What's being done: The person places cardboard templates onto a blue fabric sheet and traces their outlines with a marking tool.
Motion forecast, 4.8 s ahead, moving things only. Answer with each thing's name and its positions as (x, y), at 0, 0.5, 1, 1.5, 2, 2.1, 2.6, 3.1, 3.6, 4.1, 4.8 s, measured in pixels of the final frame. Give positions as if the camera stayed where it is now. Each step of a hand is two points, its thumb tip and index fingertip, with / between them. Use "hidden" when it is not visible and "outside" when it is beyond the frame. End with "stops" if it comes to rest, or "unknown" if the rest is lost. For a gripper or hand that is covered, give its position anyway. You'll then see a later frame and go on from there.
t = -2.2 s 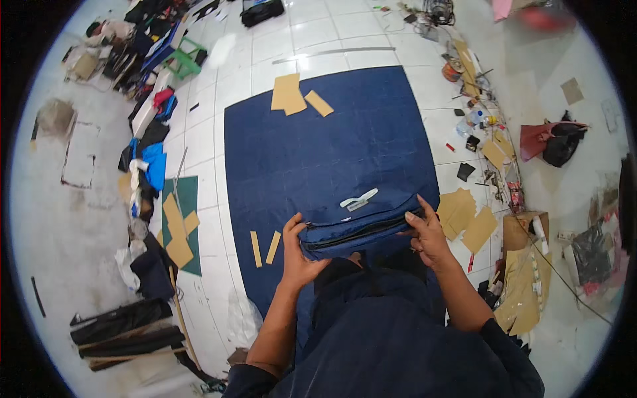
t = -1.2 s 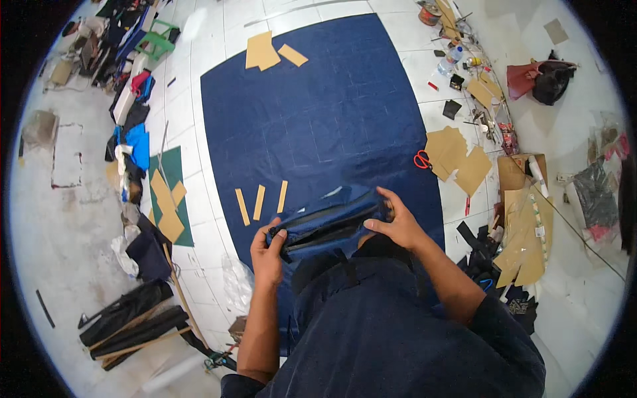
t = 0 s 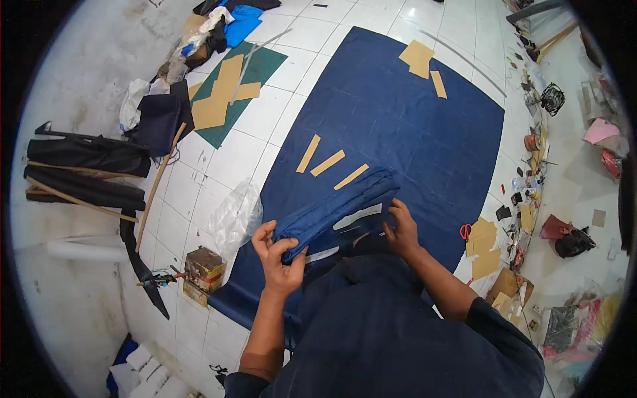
navy zippered pouch: (336, 212) (336, 172) (336, 164) (319, 164) (282, 157) (282, 159) (288, 156) (289, 159) (293, 170) (289, 171) (287, 177)
left hand: (301, 247)/(294, 239) (304, 210)/(301, 199) (277, 175)/(274, 167) (261, 159)/(280, 161) (266, 154)/(283, 153) (269, 175)/(281, 164) (256, 163)/(278, 190) (235, 122)/(263, 130) (253, 136)/(270, 144) (248, 139)/(265, 145) (247, 138)/(263, 149)
right hand: (384, 220)/(388, 208) (368, 188)/(368, 157) (369, 195)/(373, 183) (326, 172)/(346, 149) (314, 154)/(343, 126) (313, 150)/(342, 121) (325, 127)/(348, 128) (356, 143)/(360, 149) (341, 148)/(347, 153) (339, 145)/(343, 159) (339, 158)/(336, 175)

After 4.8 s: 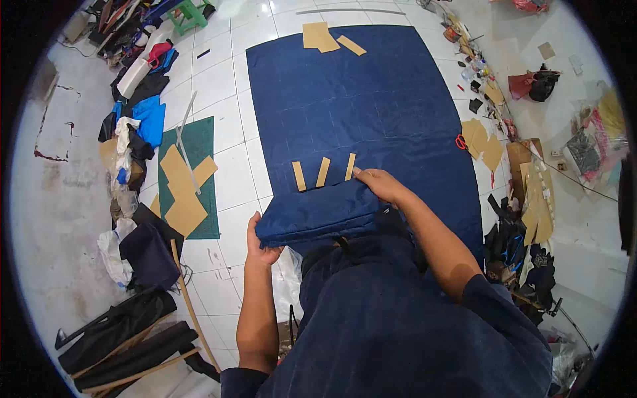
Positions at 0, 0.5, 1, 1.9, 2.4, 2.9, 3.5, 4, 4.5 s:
navy zippered pouch: (320, 214) (332, 214) (339, 216) (346, 215) (350, 211) (354, 227) (312, 155) (310, 131) (304, 134)
left hand: (256, 210)/(278, 208) (262, 198)/(290, 203) (276, 199)/(294, 199) (283, 191)/(301, 192) (305, 169)/(317, 174) (327, 212)/(329, 207) (306, 162)/(302, 158) (316, 144)/(308, 137) (306, 147)/(295, 139)
right hand: (354, 165)/(356, 180) (360, 177)/(365, 189) (364, 185)/(368, 196) (369, 180)/(367, 190) (363, 188)/(366, 201) (362, 195)/(365, 198) (322, 125)/(318, 124) (319, 129)/(311, 132) (305, 140)/(305, 137)

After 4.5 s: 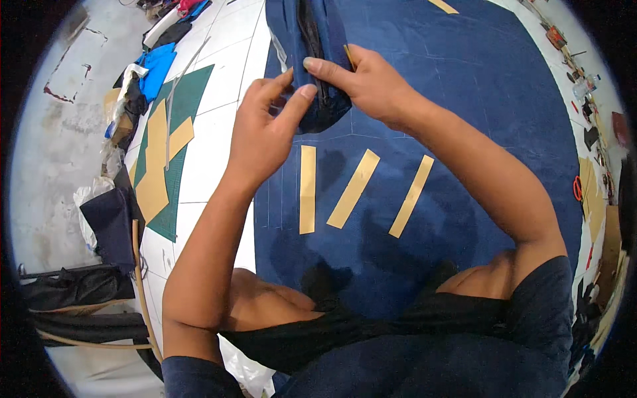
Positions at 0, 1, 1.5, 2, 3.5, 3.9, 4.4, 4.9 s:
navy zippered pouch: (311, 58) (291, 74) (293, 80) (382, 49) (472, 85) (453, 81) (406, 121) (406, 101)
thin yellow marking pencil: (349, 57) (343, 73) (340, 81) hidden hidden hidden hidden hidden
left hand: (311, 92)/(290, 74) (297, 82)/(288, 80) (293, 85)/(277, 83) (306, 185)/(293, 169) (297, 190)/(290, 178) (295, 155)/(288, 147) (355, 102)/(340, 74) (353, 108)/(334, 79)
right hand: (306, 64)/(318, 71) (305, 95)/(316, 87) (304, 99)/(321, 87) (390, 44)/(407, 46) (481, 70)/(487, 75) (466, 75)/(471, 75) (440, 109)/(434, 111) (437, 106)/(439, 98)

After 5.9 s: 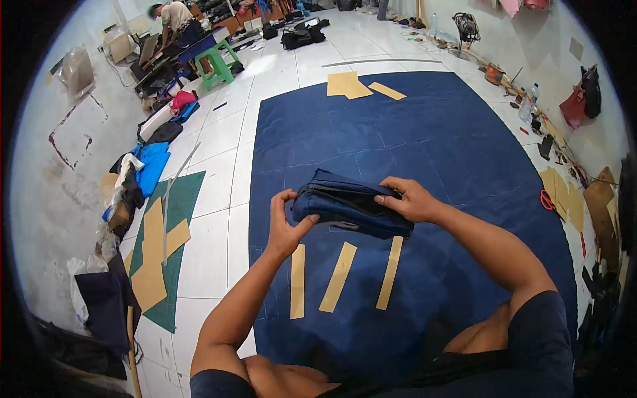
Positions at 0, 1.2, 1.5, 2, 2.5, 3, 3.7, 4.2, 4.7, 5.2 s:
navy zippered pouch: (352, 204) (338, 223) (338, 224) (337, 223) (350, 217) (346, 214) (366, 214) (347, 229) (345, 218) (360, 226)
left hand: (314, 212)/(292, 185) (295, 197)/(302, 202) (298, 198)/(305, 203) (299, 196)/(301, 200) (297, 206)/(295, 203) (317, 212)/(313, 204) (356, 225)/(349, 208) (350, 224)/(346, 221) (358, 228)/(350, 223) (354, 228)/(342, 214)
right hand: (377, 196)/(377, 189) (359, 233)/(356, 210) (359, 238)/(350, 217) (359, 234)/(354, 221) (371, 196)/(368, 197) (379, 189)/(374, 196) (393, 201)/(385, 202) (372, 180)/(373, 174) (362, 190)/(359, 180) (368, 188)/(364, 182)

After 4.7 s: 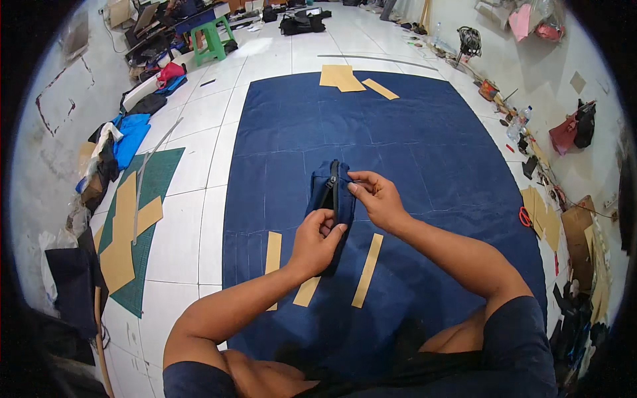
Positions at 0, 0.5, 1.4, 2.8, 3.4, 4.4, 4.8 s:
navy zippered pouch: (329, 211) (343, 221) (285, 194) (268, 188) (234, 184) (242, 181) (240, 181)
wide cardboard strip: (308, 289) (308, 289) (308, 289) (310, 273) (310, 244) (319, 257) (320, 256)
left hand: (343, 223)/(334, 217) (337, 222)/(325, 206) (274, 179)/(260, 186) (251, 160)/(243, 162) (215, 165)/(207, 169) (225, 162)/(217, 164) (223, 161)/(214, 163)
right hand: (350, 184)/(347, 174) (356, 183)/(352, 176) (396, 187)/(397, 180) (337, 260)/(347, 250) (338, 277)/(335, 270) (340, 292)/(336, 283) (341, 291)/(337, 283)

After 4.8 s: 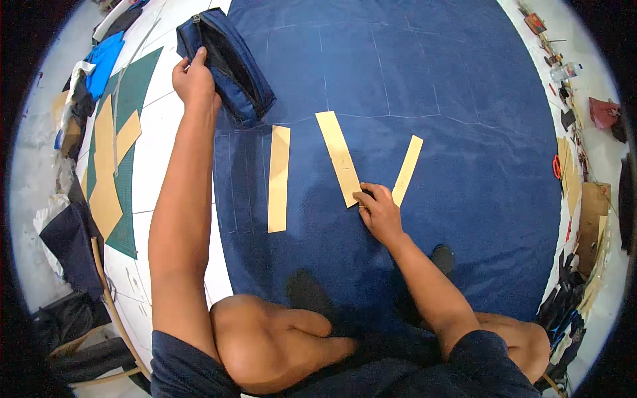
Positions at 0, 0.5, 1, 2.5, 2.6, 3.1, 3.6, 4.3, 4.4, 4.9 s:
navy zippered pouch: (228, 66) (225, 66) (230, 69) (218, 76) (219, 77) (223, 76) (224, 79) (220, 82) (219, 80) (208, 86)
wide cardboard strip: (339, 159) (337, 159) (352, 193) (309, 178) (301, 177) (295, 182) (292, 182) (291, 182) (292, 181) (291, 175)
left hand: (202, 44)/(191, 51) (202, 44)/(191, 51) (208, 47)/(197, 49) (194, 59)/(186, 61) (194, 61)/(186, 63) (198, 58)/(190, 60) (200, 58)/(191, 61) (196, 62)/(188, 64) (196, 62)/(187, 63) (182, 68)/(175, 70)
right hand: (361, 202)/(357, 192) (361, 200)/(357, 191) (394, 147)/(387, 141) (312, 188)/(325, 161) (304, 189)/(318, 161) (300, 195)/(312, 166) (298, 194)/(310, 168) (298, 193)/(309, 167) (300, 193)/(310, 167) (283, 207)/(281, 177)

